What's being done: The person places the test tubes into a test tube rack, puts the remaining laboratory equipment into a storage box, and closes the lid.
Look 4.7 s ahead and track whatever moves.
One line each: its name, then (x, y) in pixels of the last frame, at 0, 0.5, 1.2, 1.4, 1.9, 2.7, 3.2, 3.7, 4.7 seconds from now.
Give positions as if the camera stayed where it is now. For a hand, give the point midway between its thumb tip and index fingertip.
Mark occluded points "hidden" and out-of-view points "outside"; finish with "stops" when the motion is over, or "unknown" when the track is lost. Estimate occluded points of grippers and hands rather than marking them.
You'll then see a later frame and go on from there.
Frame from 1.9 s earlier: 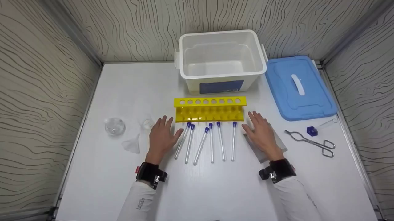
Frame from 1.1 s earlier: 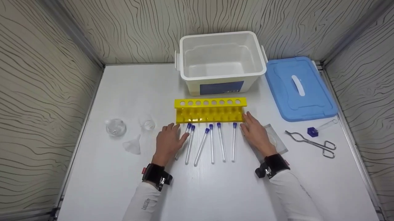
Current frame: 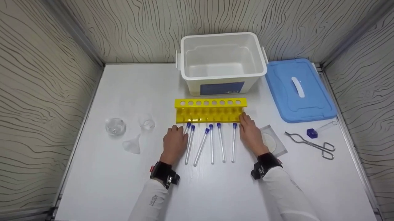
clear test tube with blue cap: (182, 142) (182, 141) (179, 140) (177, 136) (178, 123) (179, 101) (180, 91) (183, 93) (183, 103)
left hand: (189, 136) (192, 136) (189, 135) (187, 132) (187, 121) (186, 101) (186, 91) (189, 93) (188, 103)

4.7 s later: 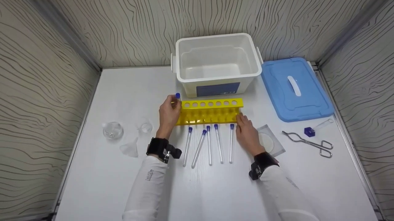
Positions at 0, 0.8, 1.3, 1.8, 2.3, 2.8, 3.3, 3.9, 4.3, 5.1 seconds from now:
clear test tube with blue cap: (187, 147) (187, 147) (187, 147) (187, 147) (187, 147) (187, 147) (187, 147) (185, 146) (182, 140) (184, 125)
left hand: (185, 105) (180, 106) (181, 117) (187, 129) (192, 134) (194, 136) (195, 138) (194, 139) (193, 134) (194, 121)

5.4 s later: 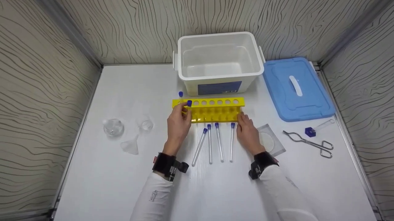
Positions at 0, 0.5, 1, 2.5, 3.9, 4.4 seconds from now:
clear test tube with blue cap: (185, 117) (187, 106) (189, 97) (188, 105) stops
left hand: (194, 113) (195, 102) (195, 95) (194, 103) (201, 124) (206, 134)

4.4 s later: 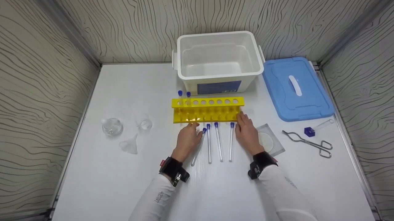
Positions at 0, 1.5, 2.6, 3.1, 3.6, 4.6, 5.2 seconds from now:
clear test tube with blue cap: (199, 147) (195, 145) (192, 120) (191, 105) (194, 98) (196, 103) (196, 104)
left hand: (205, 133) (206, 139) (203, 116) (199, 102) (201, 96) (202, 101) (201, 103)

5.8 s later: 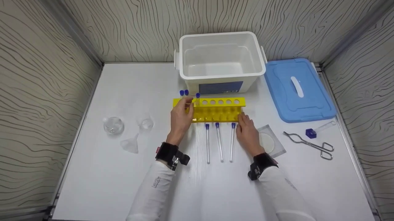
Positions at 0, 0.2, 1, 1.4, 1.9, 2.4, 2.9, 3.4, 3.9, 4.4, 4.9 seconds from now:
clear test tube with blue cap: (232, 142) (232, 142) (232, 142) (232, 142) (232, 142) (232, 142) (232, 142) (232, 142) (233, 143) (234, 139) (231, 123)
left hand: (198, 106) (195, 108) (182, 123) (184, 126) (188, 129) stops

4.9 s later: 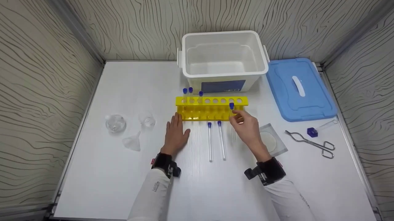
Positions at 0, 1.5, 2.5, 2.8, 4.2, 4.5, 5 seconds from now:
clear test tube with blue cap: (234, 121) (214, 91) (207, 102) stops
right hand: (235, 120) (219, 92) (212, 102) (212, 103) (228, 121) (226, 128) (224, 133)

